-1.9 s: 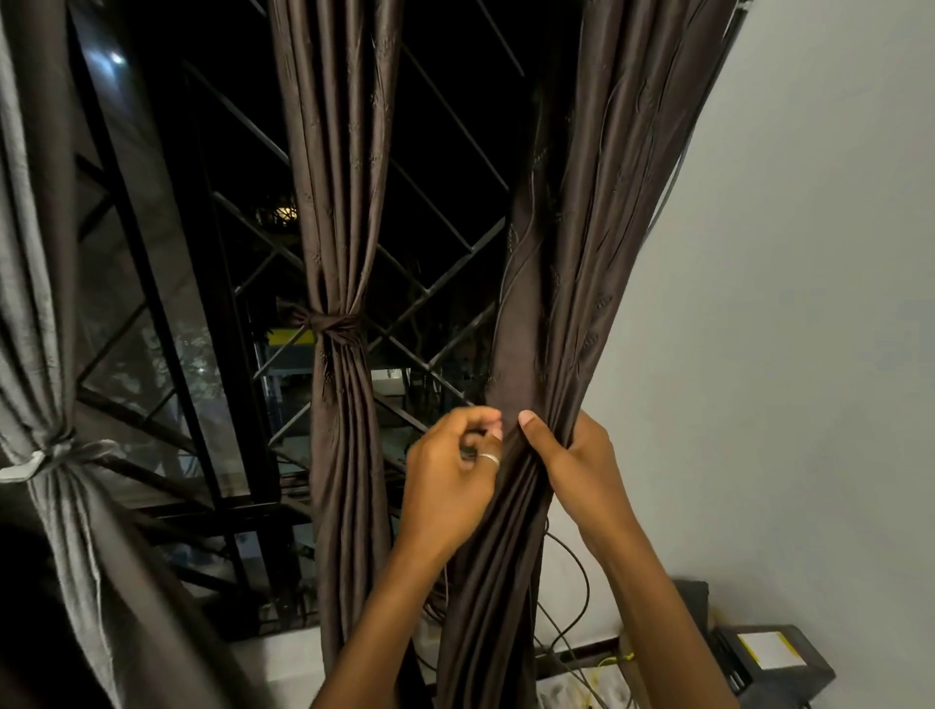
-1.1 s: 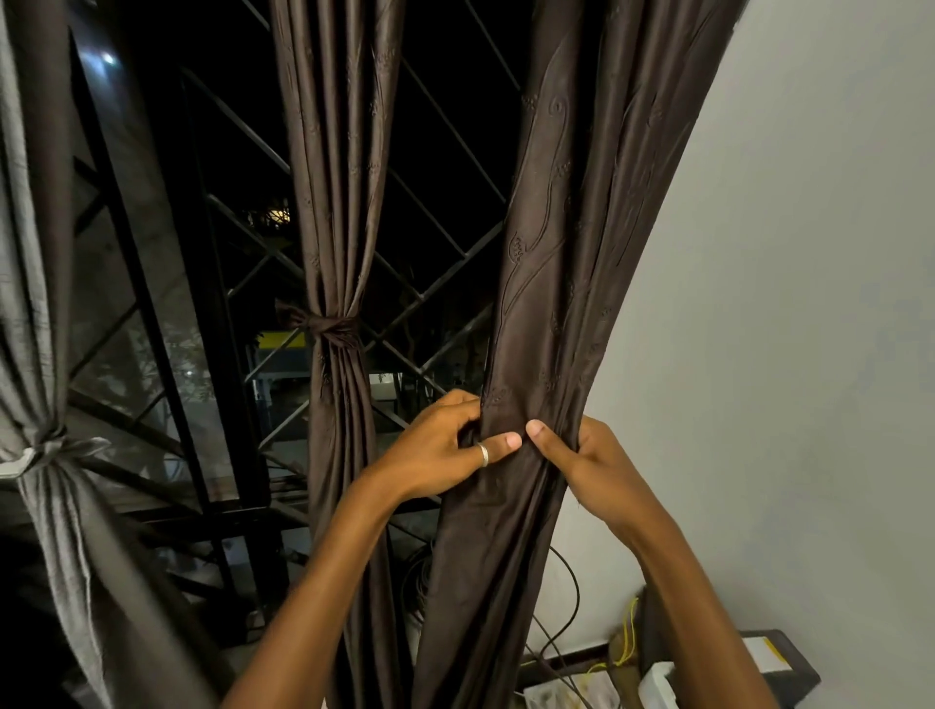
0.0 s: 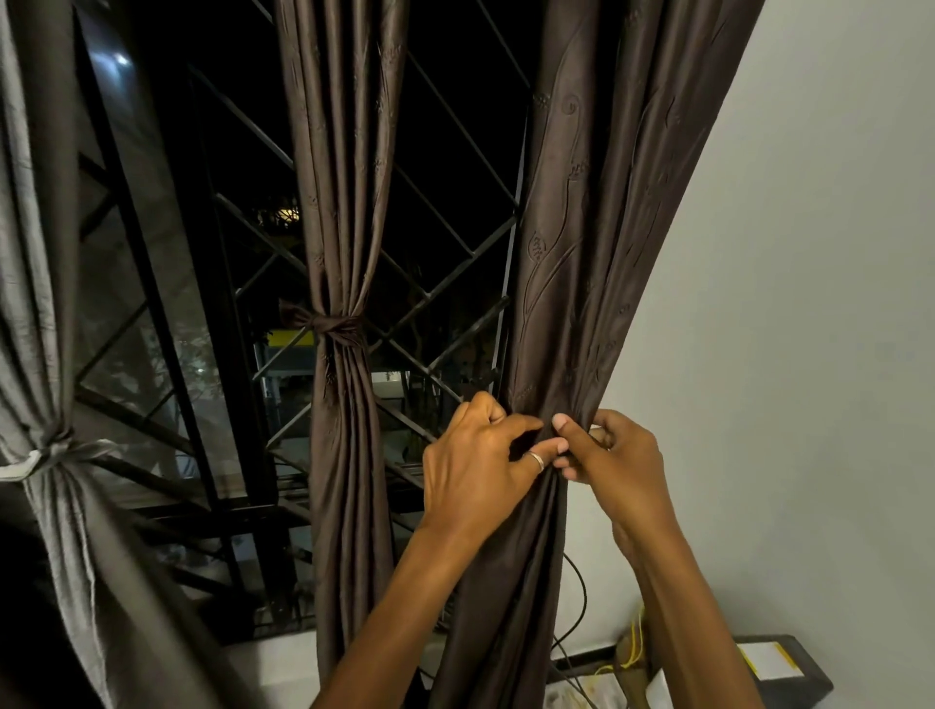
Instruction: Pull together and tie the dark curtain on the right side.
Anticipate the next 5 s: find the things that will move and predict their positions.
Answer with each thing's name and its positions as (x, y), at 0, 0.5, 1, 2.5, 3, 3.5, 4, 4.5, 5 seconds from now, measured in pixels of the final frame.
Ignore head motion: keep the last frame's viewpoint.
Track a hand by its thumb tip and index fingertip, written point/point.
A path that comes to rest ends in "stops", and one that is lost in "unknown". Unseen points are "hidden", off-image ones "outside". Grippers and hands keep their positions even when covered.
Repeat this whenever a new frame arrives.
brown fabric curtain tie: hidden hidden hidden (543, 400) (523, 421) (524, 437) (520, 429) (527, 439) (534, 435)
left hand: (560, 441)/(537, 417) (546, 436)/(533, 421) (535, 424)/(531, 422) (523, 428)/(525, 434) (510, 415)/(509, 422) (516, 418)/(507, 428) (508, 411)/(506, 420) (502, 432)/(503, 430) (488, 423)/(491, 422)
right hand: (561, 414)/(571, 431) (557, 425)/(569, 432) (568, 426)/(536, 423) (537, 412)/(553, 398) (528, 431)/(512, 422) (516, 441)/(526, 439) (530, 443)/(531, 430) (539, 448)/(537, 441) (583, 444)/(583, 442)

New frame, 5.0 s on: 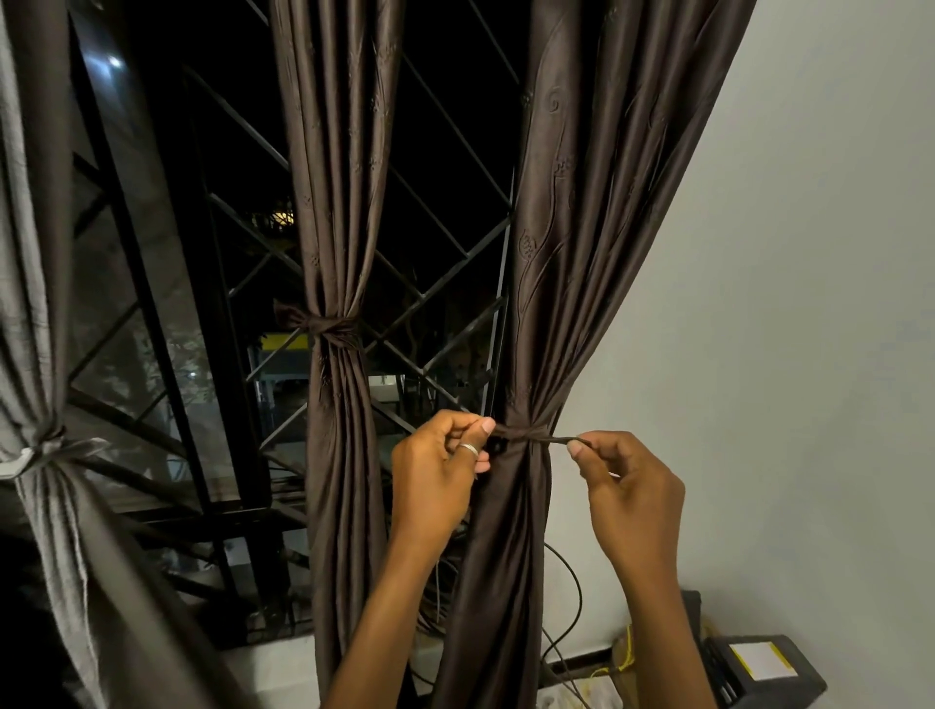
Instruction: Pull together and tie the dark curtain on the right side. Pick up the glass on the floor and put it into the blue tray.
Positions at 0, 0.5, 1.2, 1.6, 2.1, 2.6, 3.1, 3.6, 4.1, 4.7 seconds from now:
dark brown curtain: (545, 373) (530, 381) outside stops
brown fabric curtain tie: (527, 436) (520, 427) (492, 388) (492, 388) (492, 388) hidden hidden hidden hidden hidden
left hand: (481, 423)/(485, 422) (475, 420)/(477, 420) (395, 472)/(394, 466) (339, 531)/(336, 527) (213, 659)/(206, 653) outside outside outside outside outside
right hand: (575, 444)/(575, 442) (558, 444)/(559, 441) (476, 478)/(479, 470) (393, 523)/(392, 518) (244, 629)/(236, 634) outside outside outside outside outside

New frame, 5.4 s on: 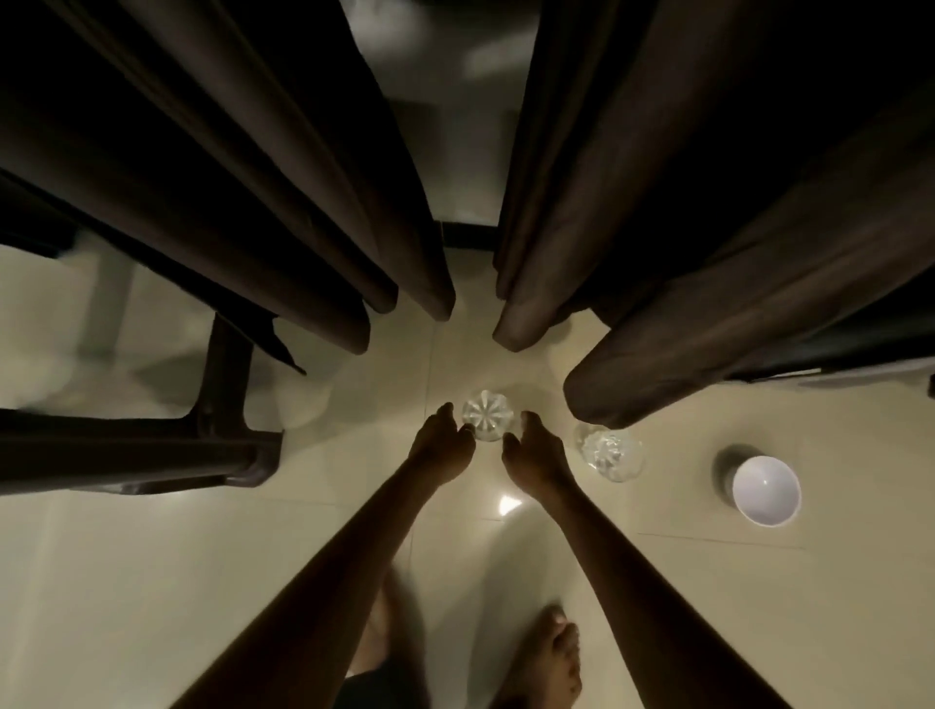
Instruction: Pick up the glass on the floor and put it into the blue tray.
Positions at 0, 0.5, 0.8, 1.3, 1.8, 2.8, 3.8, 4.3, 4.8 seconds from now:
clear drinking glass: (488, 414) (488, 420) (495, 417) hidden hidden hidden hidden outside outside
left hand: (468, 423)/(448, 400) (472, 431)/(464, 416) (465, 435)/(452, 405) unknown
right hand: (513, 440)/(521, 421) (503, 442)/(498, 430) (521, 449)/(506, 460) unknown

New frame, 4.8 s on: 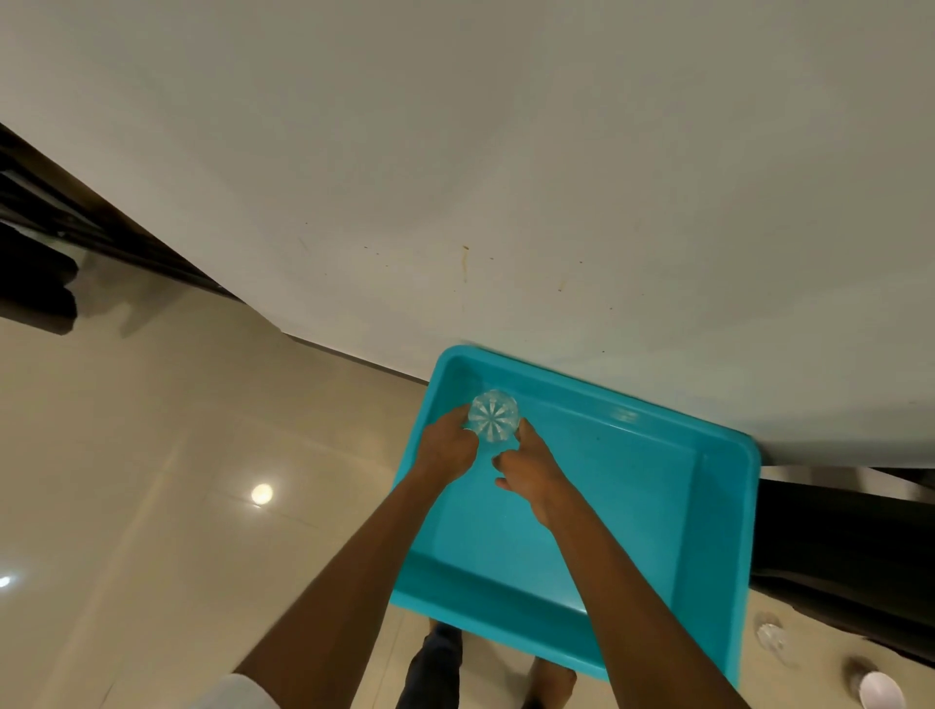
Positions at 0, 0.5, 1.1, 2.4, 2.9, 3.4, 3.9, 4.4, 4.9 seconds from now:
left hand: (471, 437)/(481, 413) (459, 448)/(472, 424) (571, 530)/(560, 493) outside outside outside outside (815, 668)/(790, 642) (800, 663)/(782, 648)
right hand: (501, 461)/(498, 423) (501, 467)/(517, 423) (620, 536)/(626, 510) outside outside outside outside (853, 689)/(841, 671) (818, 675)/(800, 656)

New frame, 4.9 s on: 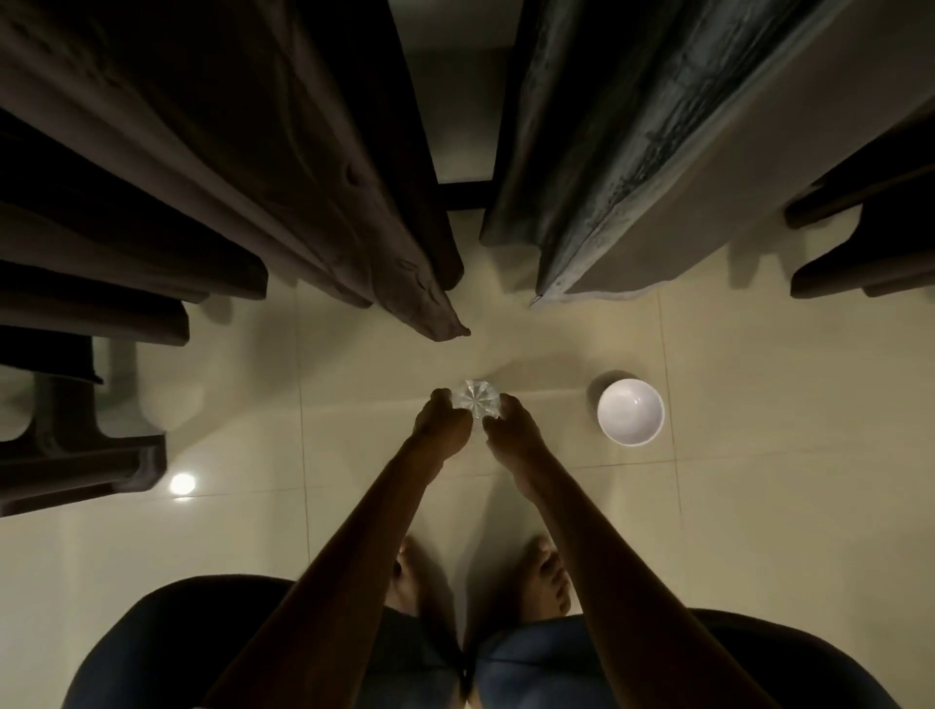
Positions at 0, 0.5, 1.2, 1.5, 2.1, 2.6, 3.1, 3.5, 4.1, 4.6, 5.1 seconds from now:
clear drinking glass: (476, 399) (502, 444) hidden hidden hidden hidden hidden hidden outside outside outside
left hand: (462, 415)/(457, 405) (471, 473)/(435, 437) unknown
right hand: (487, 420)/(482, 404) (547, 487)/(557, 446) unknown

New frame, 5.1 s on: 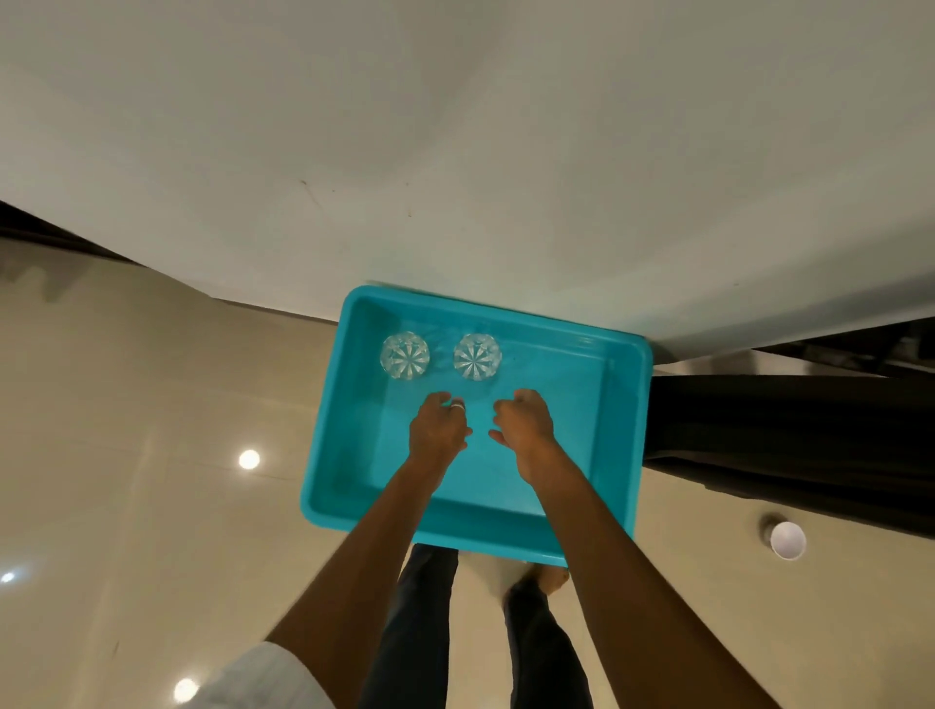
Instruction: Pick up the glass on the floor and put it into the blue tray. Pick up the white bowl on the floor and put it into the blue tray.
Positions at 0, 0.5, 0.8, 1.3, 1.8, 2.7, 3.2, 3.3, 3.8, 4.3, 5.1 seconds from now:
small white bowl: (786, 539) (786, 539) (786, 539) (786, 539) (786, 539) (786, 539) (786, 539) (786, 539) (786, 539) (786, 540) (834, 565)
left hand: (453, 406)/(451, 396) (541, 452)/(544, 441) (651, 525)/(653, 511) outside outside outside outside outside outside (814, 543)/(791, 535) (867, 568)/(844, 557)
right hand: (498, 408)/(506, 392) (576, 465)/(578, 452) (701, 542)/(686, 530) outside outside outside outside outside outside (845, 560)/(835, 549) (901, 584)/(888, 572)

